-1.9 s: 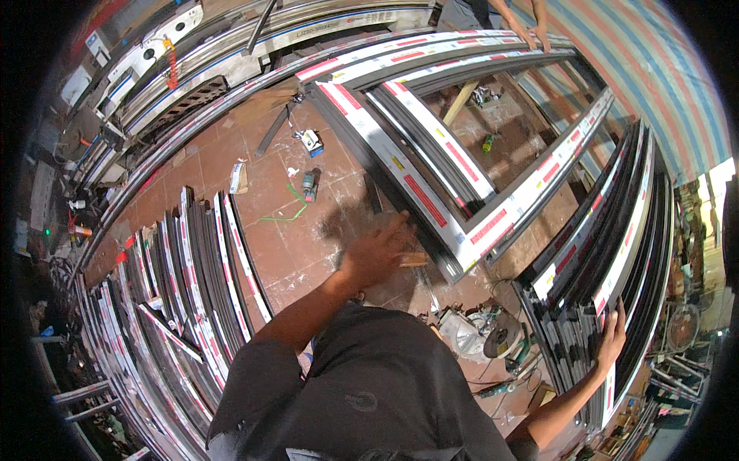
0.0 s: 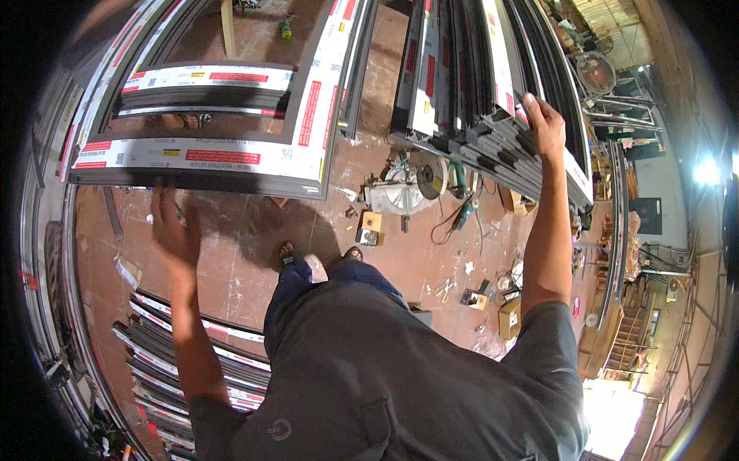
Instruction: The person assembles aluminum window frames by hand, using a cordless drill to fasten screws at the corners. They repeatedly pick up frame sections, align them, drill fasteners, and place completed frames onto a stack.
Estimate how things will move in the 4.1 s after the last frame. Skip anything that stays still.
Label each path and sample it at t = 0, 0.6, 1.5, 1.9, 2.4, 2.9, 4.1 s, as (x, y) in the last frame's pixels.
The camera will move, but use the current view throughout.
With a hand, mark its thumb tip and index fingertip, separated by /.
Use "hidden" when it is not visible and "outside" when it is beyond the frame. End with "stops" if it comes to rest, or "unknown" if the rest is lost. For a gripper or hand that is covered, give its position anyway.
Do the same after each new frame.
small metal hardware piece: hidden hidden hidden hidden hidden (193, 204) (257, 221)
left hand: (192, 200)/(175, 178) (342, 227)/(324, 192) (365, 269)/(348, 254) (309, 215)/(319, 212) (209, 183)/(218, 176) (179, 185)/(178, 187) (250, 196)/(254, 202)
right hand: (527, 96)/(529, 99) (520, 89)/(518, 93) (507, 129)/(531, 109) (507, 131)/(531, 115) (517, 132)/(538, 119) (525, 137)/(544, 123) (521, 135)/(541, 122)

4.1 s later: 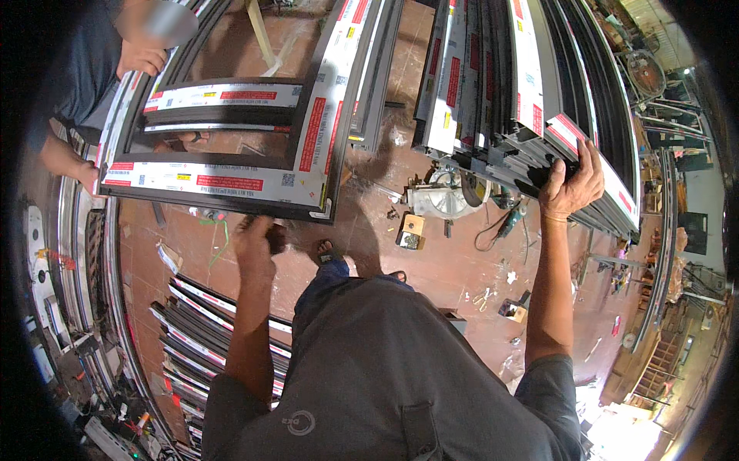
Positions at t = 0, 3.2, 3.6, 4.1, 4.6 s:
small metal hardware piece: (275, 239) (427, 267) (477, 264) (602, 338) (576, 341)
left hand: (268, 214)/(273, 220) (438, 266)/(430, 264) (484, 263)/(477, 262) (602, 326)/(588, 333) (597, 253)/(591, 248)

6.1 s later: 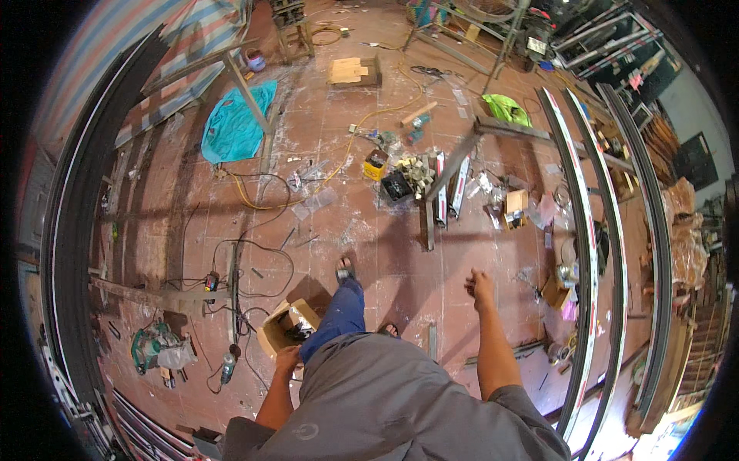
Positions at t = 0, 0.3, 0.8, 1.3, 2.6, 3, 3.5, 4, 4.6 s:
black rubber seal strip: hidden hidden (529, 105) (529, 105) (529, 105) (529, 105) (529, 105) (515, 110) (514, 110)
small metal hardware piece: (470, 282) (480, 172) hidden hidden (503, 94) (524, 101) (500, 85) (474, 70) hidden
left hand: (297, 346)/(299, 350) (285, 291)/(285, 297) (256, 171)/(256, 177) (309, 68)/(307, 73) (449, 49)/(444, 50) (505, 67)/(500, 68) (520, 106)/(517, 105) (513, 117)/(509, 115) (513, 117)/(509, 116)
right hand: (472, 269)/(470, 274) (487, 154)/(484, 161) (489, 134)/(500, 149) (488, 140)/(501, 156) (509, 95)/(504, 99) (528, 100)/(526, 106) (461, 62)/(454, 61) (478, 66)/(470, 65) (494, 79)/(488, 80)

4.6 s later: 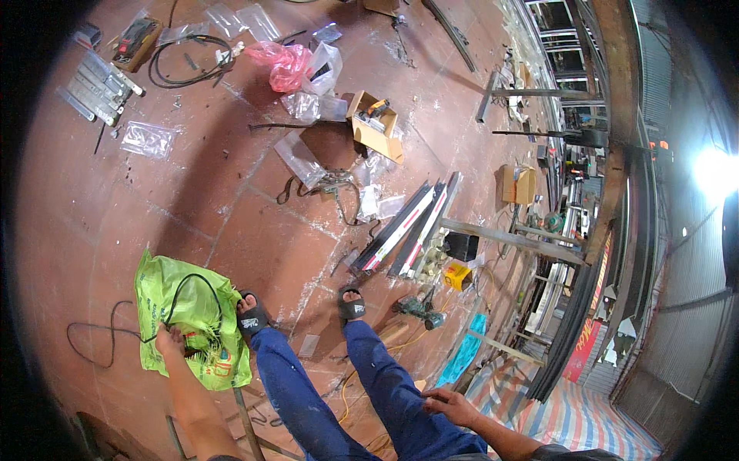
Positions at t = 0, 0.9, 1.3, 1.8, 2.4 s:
black rubber seal strip: (141, 335) (430, 429) (467, 416) outside (540, 398)
left hand: (158, 321)/(166, 325) (457, 456)/(441, 454) unknown
right hand: (429, 400)/(423, 395) (451, 344)/(451, 352) (495, 352)/(487, 351) (525, 366)/(519, 359) (557, 381)/(551, 376)

